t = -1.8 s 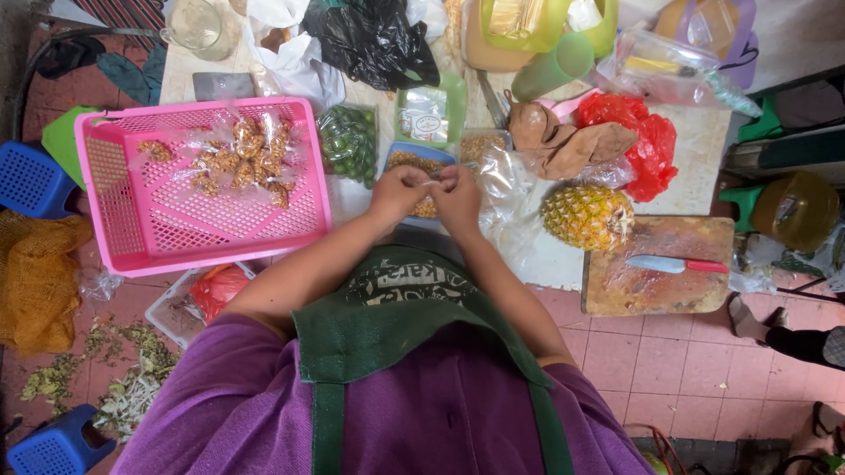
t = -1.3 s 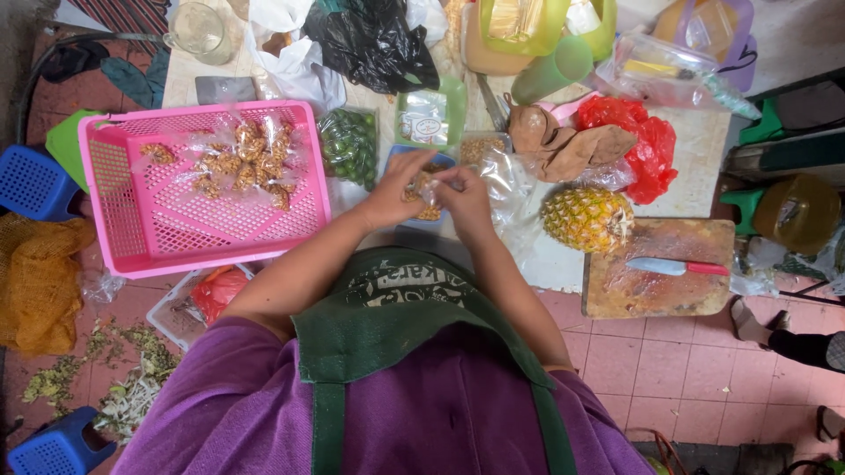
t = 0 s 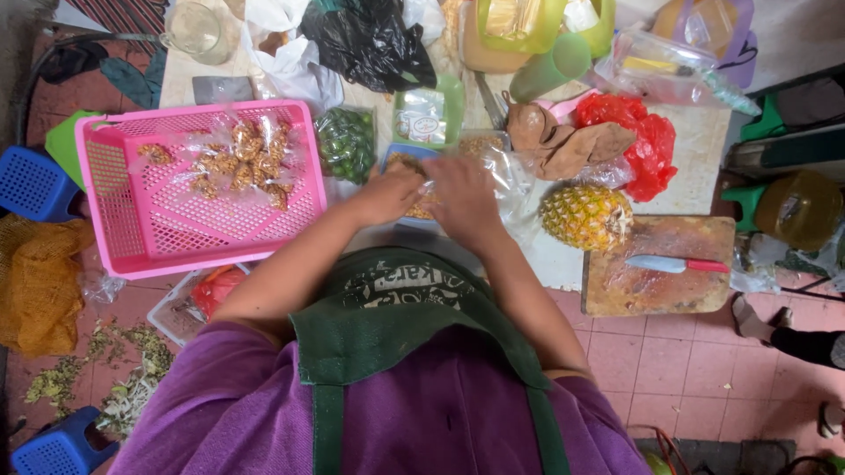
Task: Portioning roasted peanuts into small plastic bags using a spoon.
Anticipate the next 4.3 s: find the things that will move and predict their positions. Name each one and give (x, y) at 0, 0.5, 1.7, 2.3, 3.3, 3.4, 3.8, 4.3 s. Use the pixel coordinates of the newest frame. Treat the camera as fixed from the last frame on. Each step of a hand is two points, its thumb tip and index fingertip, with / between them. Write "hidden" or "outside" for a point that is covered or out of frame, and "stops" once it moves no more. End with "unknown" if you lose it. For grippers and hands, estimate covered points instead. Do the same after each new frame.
left hand: (420, 192)/(419, 191) (430, 162)/(436, 151) (424, 190)/(431, 187) (425, 194)/(434, 191) (364, 180)/(356, 163) (384, 171)/(378, 147) (394, 144)/(397, 133) (432, 136)/(438, 130)
right hand: (436, 193)/(438, 158) (446, 188)/(441, 193) (435, 190)/(443, 190) (427, 202)/(429, 197) (425, 142)/(431, 144) (424, 144)/(427, 144) (473, 135)/(468, 133) (481, 145)/(474, 145)

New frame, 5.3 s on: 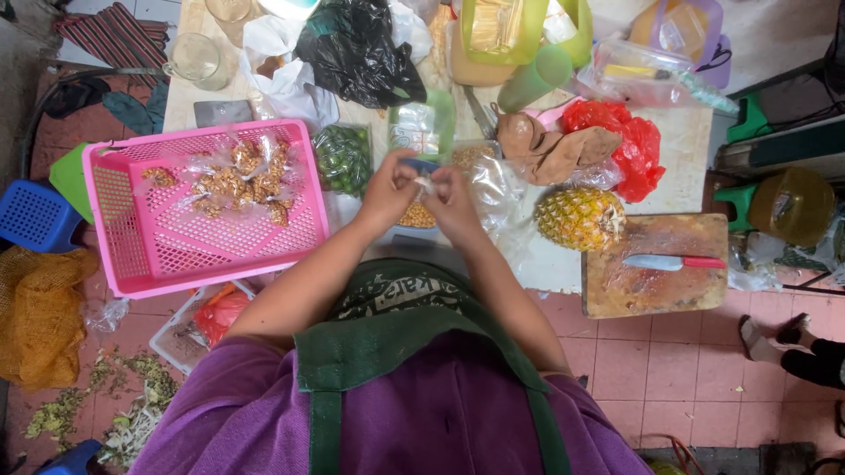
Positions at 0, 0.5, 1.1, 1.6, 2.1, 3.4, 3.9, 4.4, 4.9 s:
small clear plastic bag for peanuts: (422, 187) (428, 182) (395, 170) (386, 169) (389, 172) (406, 196) (403, 191) (408, 204) (410, 196)
metal spoon: hidden hidden (424, 182) (427, 186) (431, 191) (447, 176) (464, 189) (415, 193) (435, 181)
left hand: (417, 186)/(415, 159) (426, 186)/(414, 163) (391, 168)/(393, 148) (385, 163)/(387, 157) (394, 167)/(393, 165) (415, 190)/(414, 182) (405, 183)/(409, 181) (408, 178)/(413, 180) (412, 186)/(411, 181)
right hand: (428, 192)/(436, 176) (437, 184)/(458, 141) (437, 184)/(439, 164) (444, 172)/(446, 162) (455, 178)/(448, 177) (473, 177)/(465, 176) (498, 178)/(490, 175) (431, 201)/(422, 197) (447, 183)/(451, 167)

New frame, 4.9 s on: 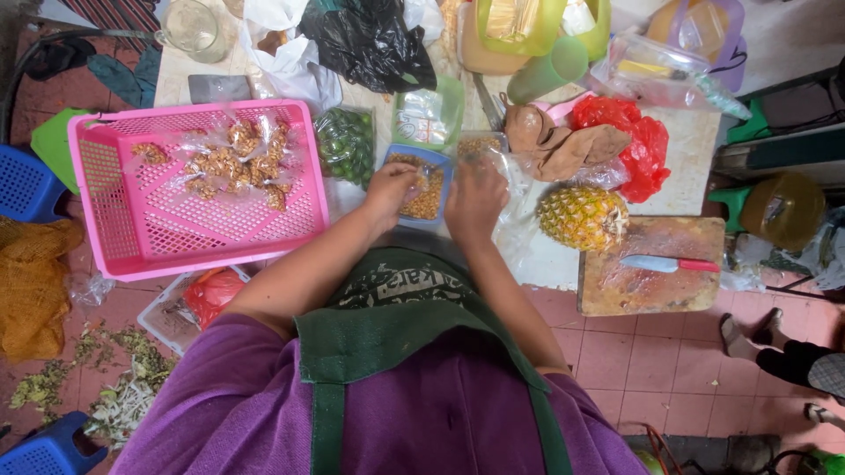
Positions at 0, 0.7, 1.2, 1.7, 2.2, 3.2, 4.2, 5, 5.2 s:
small clear plastic bag for peanuts: (413, 185) (417, 190) (421, 191) (430, 180) (432, 189) (422, 182) (408, 176) (396, 177) (404, 181)
metal spoon: (442, 170) (451, 162) (451, 162) hidden hidden hidden (445, 163) (460, 174) (444, 171)
left hand: (416, 174)/(415, 169) (414, 183)/(416, 174) (417, 181)/(418, 168) (416, 196)/(426, 181) (419, 200)/(432, 172) (424, 176)/(426, 172) (411, 174)/(410, 163) (400, 167)/(401, 167) (406, 167)/(409, 167)
right hand: (455, 173)/(459, 157) (424, 189)/(430, 186) (425, 188)/(426, 184) (453, 169)/(457, 166) (445, 175)/(450, 170) (431, 180)/(434, 170) (451, 170)/(456, 164) (492, 161)/(486, 164) (471, 163)/(467, 162)

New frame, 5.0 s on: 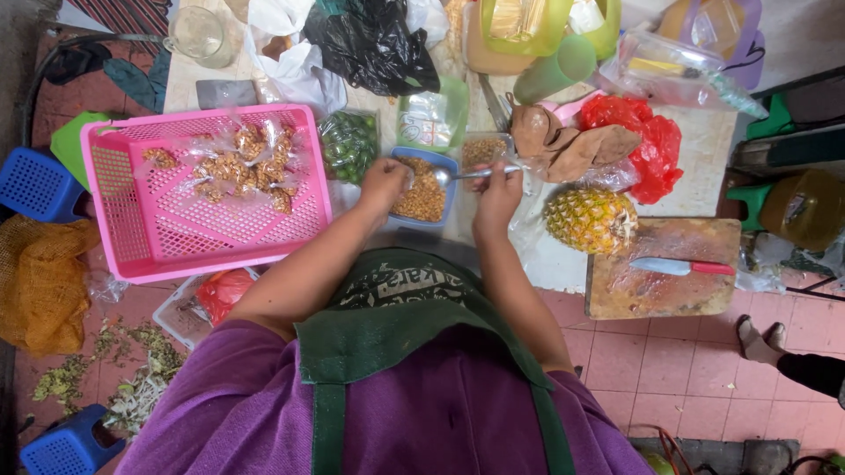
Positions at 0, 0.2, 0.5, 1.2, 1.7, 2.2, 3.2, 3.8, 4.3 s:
small clear plastic bag for peanuts: (403, 179) (411, 184) (409, 189) (425, 190) (441, 190) (455, 211) (395, 204) (413, 185) (437, 200)
metal spoon: (466, 175) (448, 174) (432, 175) hidden hidden hidden hidden hidden (424, 139)
left hand: (406, 169)/(407, 170) (412, 170)/(415, 169) (410, 170)/(414, 169) (423, 192)/(436, 154) (425, 200)/(439, 194) (449, 213)/(448, 210) (392, 195)/(400, 189) (414, 188)/(418, 181) (430, 182)/(439, 189)
right hand: (498, 162)/(492, 165) (476, 165)/(472, 164) (446, 182)/(444, 178) (433, 188)/(434, 176) (452, 186)/(451, 180) (466, 217)/(463, 209) (410, 189)/(417, 177) (421, 192)/(431, 194) (459, 201)/(464, 183)

